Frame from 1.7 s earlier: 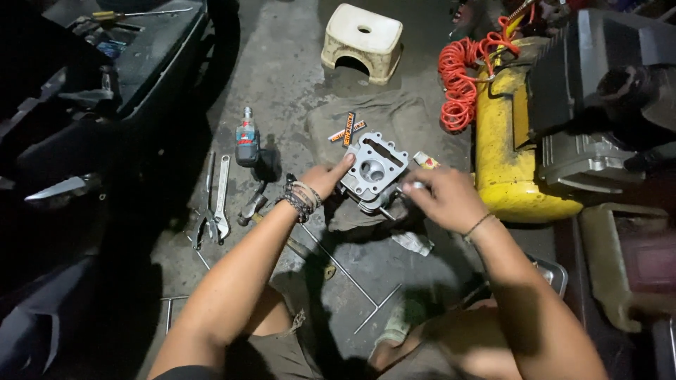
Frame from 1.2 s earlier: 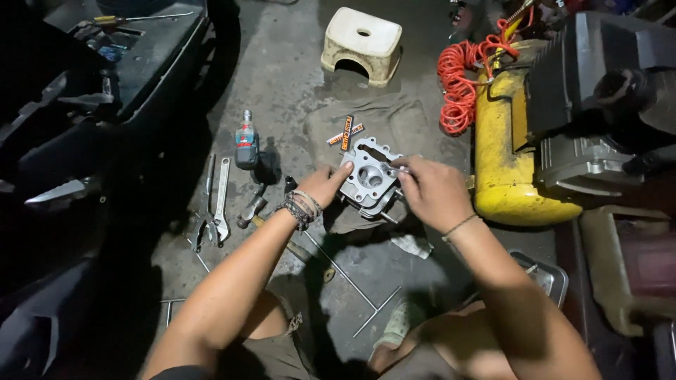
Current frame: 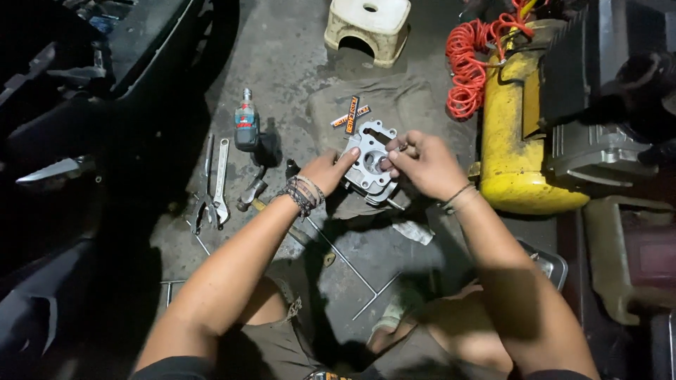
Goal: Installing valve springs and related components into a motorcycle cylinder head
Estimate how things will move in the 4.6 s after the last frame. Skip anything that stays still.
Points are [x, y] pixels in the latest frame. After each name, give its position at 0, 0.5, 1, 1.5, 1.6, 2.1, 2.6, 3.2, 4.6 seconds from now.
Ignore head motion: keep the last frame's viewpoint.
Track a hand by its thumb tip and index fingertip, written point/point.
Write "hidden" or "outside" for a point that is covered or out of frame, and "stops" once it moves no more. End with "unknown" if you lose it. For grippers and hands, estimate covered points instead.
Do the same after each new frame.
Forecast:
small piece of grey sandpaper: [402, 149] [378, 150] [380, 146] [383, 150] [383, 151] [386, 155] stops
left hand: [359, 151]/[341, 168] [359, 152]/[340, 169] [358, 152]/[340, 170] [355, 147]/[339, 159] [355, 144]/[342, 152] [357, 148]/[344, 152] [359, 153]/[346, 153] [362, 149]/[348, 151] [357, 151]/[342, 153]
right hand: [394, 155]/[390, 148] [377, 153]/[387, 151] [383, 150]/[393, 147] [372, 160]/[376, 155] [375, 163]/[378, 159] [392, 149]/[390, 149] [387, 156]/[386, 149] [387, 157]/[391, 156] [389, 154]/[393, 151]

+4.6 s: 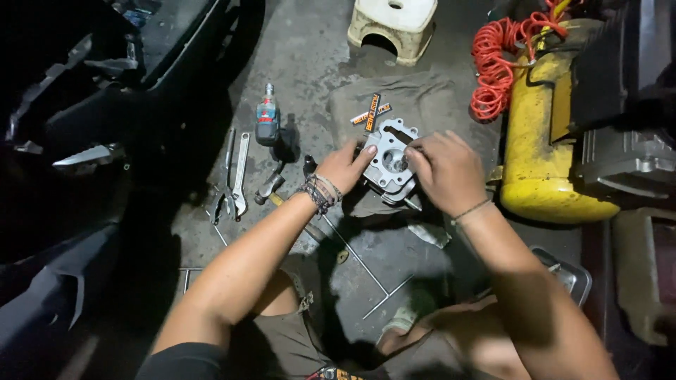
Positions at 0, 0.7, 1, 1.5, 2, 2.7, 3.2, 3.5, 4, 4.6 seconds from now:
small piece of grey sandpaper: [406, 154] [400, 158] [392, 156] [412, 150] [396, 162] [394, 164] [404, 162] [408, 157] [392, 161] [393, 159]
right hand: [410, 152]/[414, 149] [405, 160]/[408, 155] [401, 157]/[400, 152] [420, 153]/[416, 149] [402, 164]/[403, 154] [399, 168]/[403, 160] [411, 163]/[413, 162] [415, 154]/[413, 151] [394, 164]/[399, 160] [386, 168]/[396, 169]

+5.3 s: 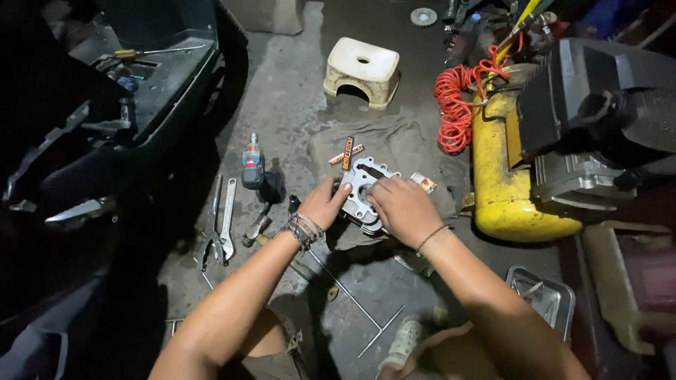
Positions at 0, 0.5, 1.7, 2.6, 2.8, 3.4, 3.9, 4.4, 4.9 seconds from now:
small piece of grey sandpaper: [367, 193] [374, 190] hidden hidden [376, 195] [375, 198] [379, 194] [383, 190] hidden
left hand: [352, 185]/[343, 182] [353, 196]/[356, 165] [370, 212]/[357, 166] [374, 207]/[352, 154] [377, 210]/[350, 157] [373, 203]/[358, 154] [377, 214]/[367, 165] [373, 214]/[365, 171] [369, 200]/[357, 154]
right hand: [371, 199]/[377, 199] [379, 189]/[373, 186] [373, 198]/[377, 199] [374, 192]/[377, 192] [375, 194]/[381, 196] [376, 200]/[381, 199] [378, 193]/[381, 192] [382, 196]/[383, 192] [378, 198]/[382, 197]

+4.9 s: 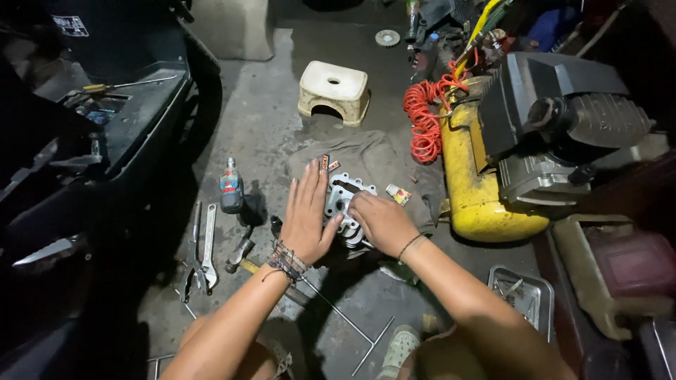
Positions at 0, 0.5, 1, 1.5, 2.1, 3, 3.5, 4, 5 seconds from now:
left hand: [342, 213]/[326, 169] [341, 220]/[334, 180] [342, 227]/[331, 186] [342, 225]/[330, 185] [346, 226]/[334, 186] [345, 224]/[333, 180] [341, 219]/[326, 175] [343, 226]/[331, 188] [343, 223]/[330, 183]

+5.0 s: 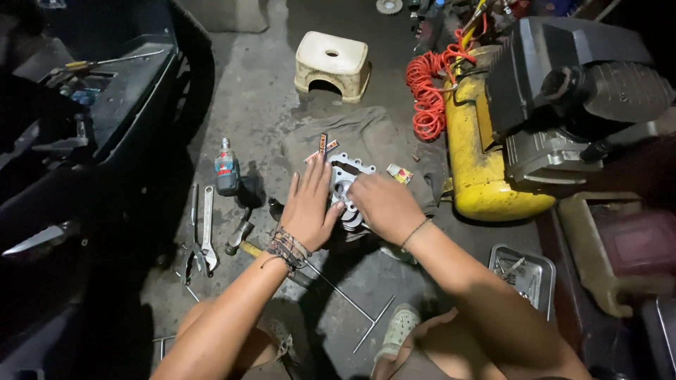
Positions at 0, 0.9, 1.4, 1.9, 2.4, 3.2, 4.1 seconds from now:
small piece of grey sandpaper: [349, 195] hidden hidden hidden [347, 188] [347, 181] [344, 188]
right hand: [351, 195]/[358, 197] [349, 188]/[355, 187] [348, 195]/[355, 199] [349, 191]/[355, 191] [348, 188]/[349, 187] [349, 182]/[347, 175] [350, 187]/[356, 187]

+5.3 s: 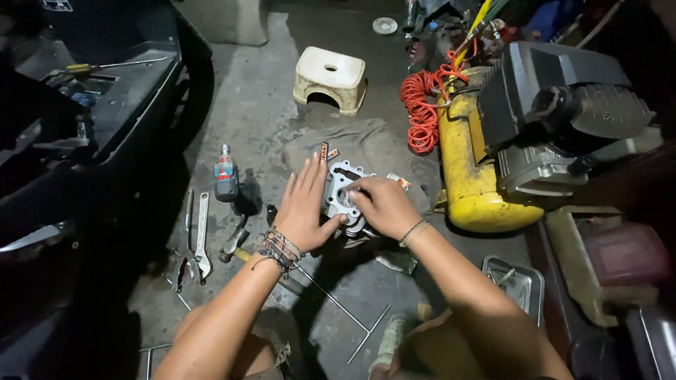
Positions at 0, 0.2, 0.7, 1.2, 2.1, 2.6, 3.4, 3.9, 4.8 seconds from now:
small piece of grey sandpaper: [348, 194] [345, 187] [344, 195] [353, 187] [354, 186] [360, 182] [354, 170] [344, 176] [342, 161]
left hand: [344, 216]/[323, 161] [341, 218]/[326, 172] [343, 214]/[330, 171] [344, 226]/[322, 174] stops
right hand: [353, 195]/[352, 192] [349, 190]/[348, 185] [347, 197]/[350, 193] [360, 188]/[352, 181] [362, 189]/[357, 187] [360, 189]/[364, 182] [354, 174]/[356, 169] [347, 183]/[349, 176] [344, 166]/[356, 167]

